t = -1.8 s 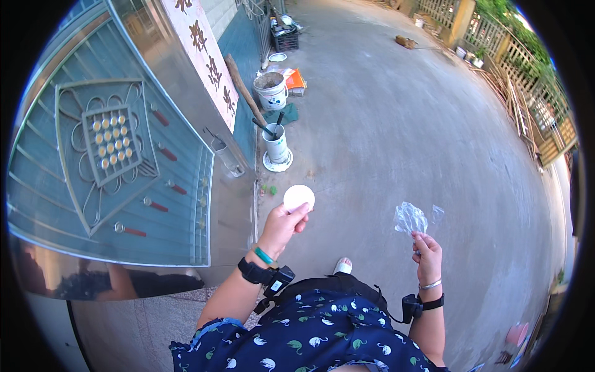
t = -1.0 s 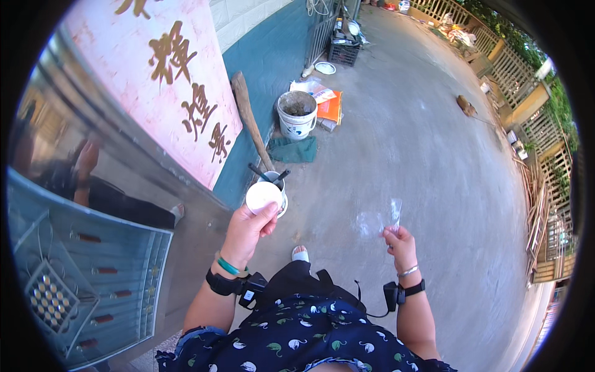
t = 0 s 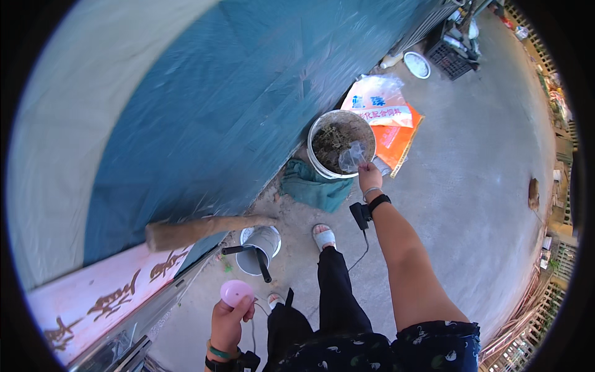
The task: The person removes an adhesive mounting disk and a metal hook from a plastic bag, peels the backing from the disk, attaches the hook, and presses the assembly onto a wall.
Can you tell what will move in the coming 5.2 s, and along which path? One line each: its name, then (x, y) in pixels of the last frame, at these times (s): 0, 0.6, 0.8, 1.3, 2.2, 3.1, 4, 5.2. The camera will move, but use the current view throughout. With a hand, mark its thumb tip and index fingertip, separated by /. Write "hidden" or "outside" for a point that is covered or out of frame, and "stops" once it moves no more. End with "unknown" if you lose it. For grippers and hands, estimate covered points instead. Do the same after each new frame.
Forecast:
clear plastic bag: (352, 157) (330, 148) (330, 148) (330, 148) hidden hidden hidden hidden
pink round mounting disk: (237, 294) (263, 270) (265, 269) outside outside outside stops
left hand: (248, 297)/(252, 299) (276, 271)/(279, 275) (279, 273)/(279, 273) outside/(218, 353) outside outside stops
right hand: (359, 167)/(360, 166) (334, 179)/(331, 178) (311, 215)/(305, 216) outside/(241, 366) outside outside stops

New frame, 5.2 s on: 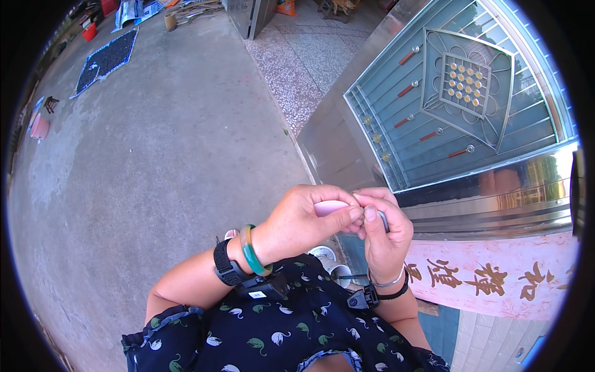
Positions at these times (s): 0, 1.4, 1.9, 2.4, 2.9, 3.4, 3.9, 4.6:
pink round mounting disk: (332, 208) (306, 197) (297, 196) (304, 203) (301, 207) (300, 206) (294, 203) (288, 202)
small metal hook: (382, 219) (372, 202) (361, 206) (373, 208) hidden hidden hidden hidden
left hand: (356, 213)/(363, 209) (328, 201)/(325, 192) (325, 204)/(325, 197) (332, 218)/(329, 213) (332, 224)/(329, 220) (329, 224)/(329, 217) (326, 215)/(323, 212) (319, 200)/(317, 198)
right hand: (366, 208)/(357, 199) (352, 189)/(349, 187) (345, 208)/(339, 207) (348, 210)/(342, 213) (348, 216)/(340, 218) unknown

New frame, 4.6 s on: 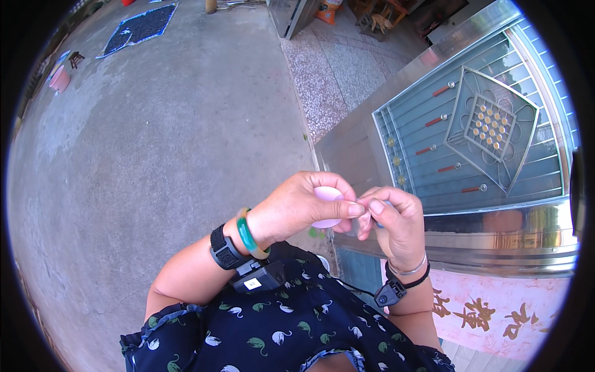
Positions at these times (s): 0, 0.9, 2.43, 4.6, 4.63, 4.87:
small metal hook: hidden (374, 217) (370, 208) (362, 201) stops
left hand: (358, 210)/(354, 207) (345, 205)/(354, 194) unknown
right hand: (371, 202)/(359, 203) (356, 212)/(347, 215) (348, 202)/(340, 199) (342, 196)/(335, 194) stops

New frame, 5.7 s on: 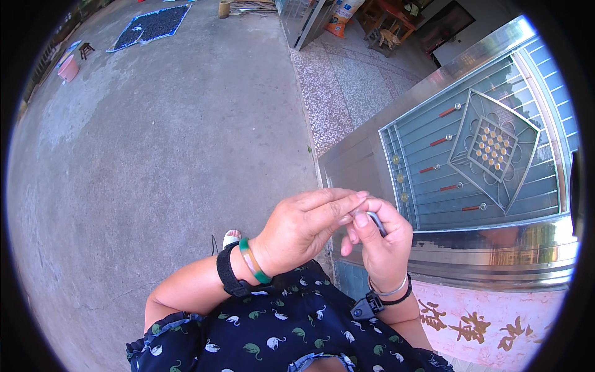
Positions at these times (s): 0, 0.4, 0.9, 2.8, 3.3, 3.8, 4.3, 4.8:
left hand: (341, 217)/(366, 196) (343, 221)/(366, 200) (337, 223)/(362, 203) (334, 219)/(353, 195) (338, 220)/(356, 195) unknown

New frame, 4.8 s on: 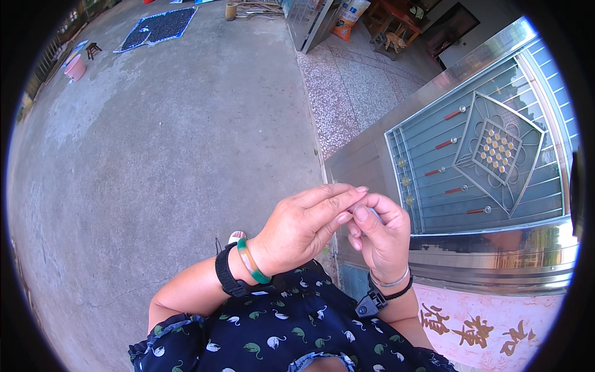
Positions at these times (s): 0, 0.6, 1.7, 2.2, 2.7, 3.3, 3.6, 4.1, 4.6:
pink round mounting disk: hidden hidden hidden (301, 210) (292, 196) (350, 240) (386, 293) (385, 347) (378, 349)
clear round adhesive pad: hidden hidden (342, 203) (335, 200) (325, 189) (363, 240) (389, 294) (384, 347) (390, 352)
small metal hook: (376, 215) (375, 214) (362, 218) (363, 216) (363, 224) (358, 305) (339, 349) hidden hidden
left hand: (345, 216)/(364, 192) (345, 214)/(364, 190) (329, 210)/(342, 192) (314, 184)/(321, 194) (309, 172)/(313, 180) (363, 223)/(363, 227) (398, 283)/(394, 286) (389, 344)/(386, 344) (380, 347)/(379, 347)
right hand: (358, 207)/(350, 205) (358, 206)/(350, 203) (341, 216)/(344, 210) (350, 218)/(352, 214) (354, 228)/(356, 225) (364, 296)/(362, 296) (345, 345)/(342, 346) (329, 368)/(327, 367) (316, 361)/(314, 359)

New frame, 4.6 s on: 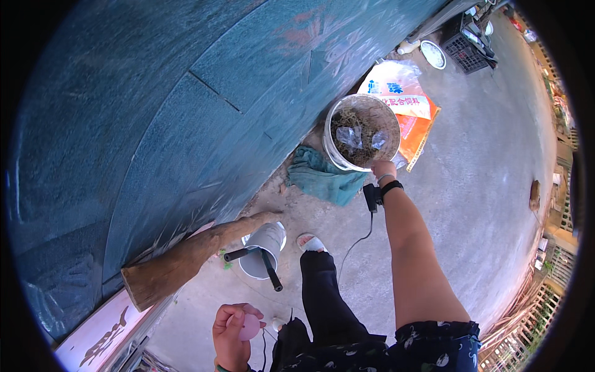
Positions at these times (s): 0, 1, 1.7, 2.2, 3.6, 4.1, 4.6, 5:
pink round mounting disk: (246, 326) outside outside outside outside stops
left hand: (239, 312)/(242, 315) outside outside outside outside outside outside outside
right hand: (375, 162)/(374, 168) outside unknown

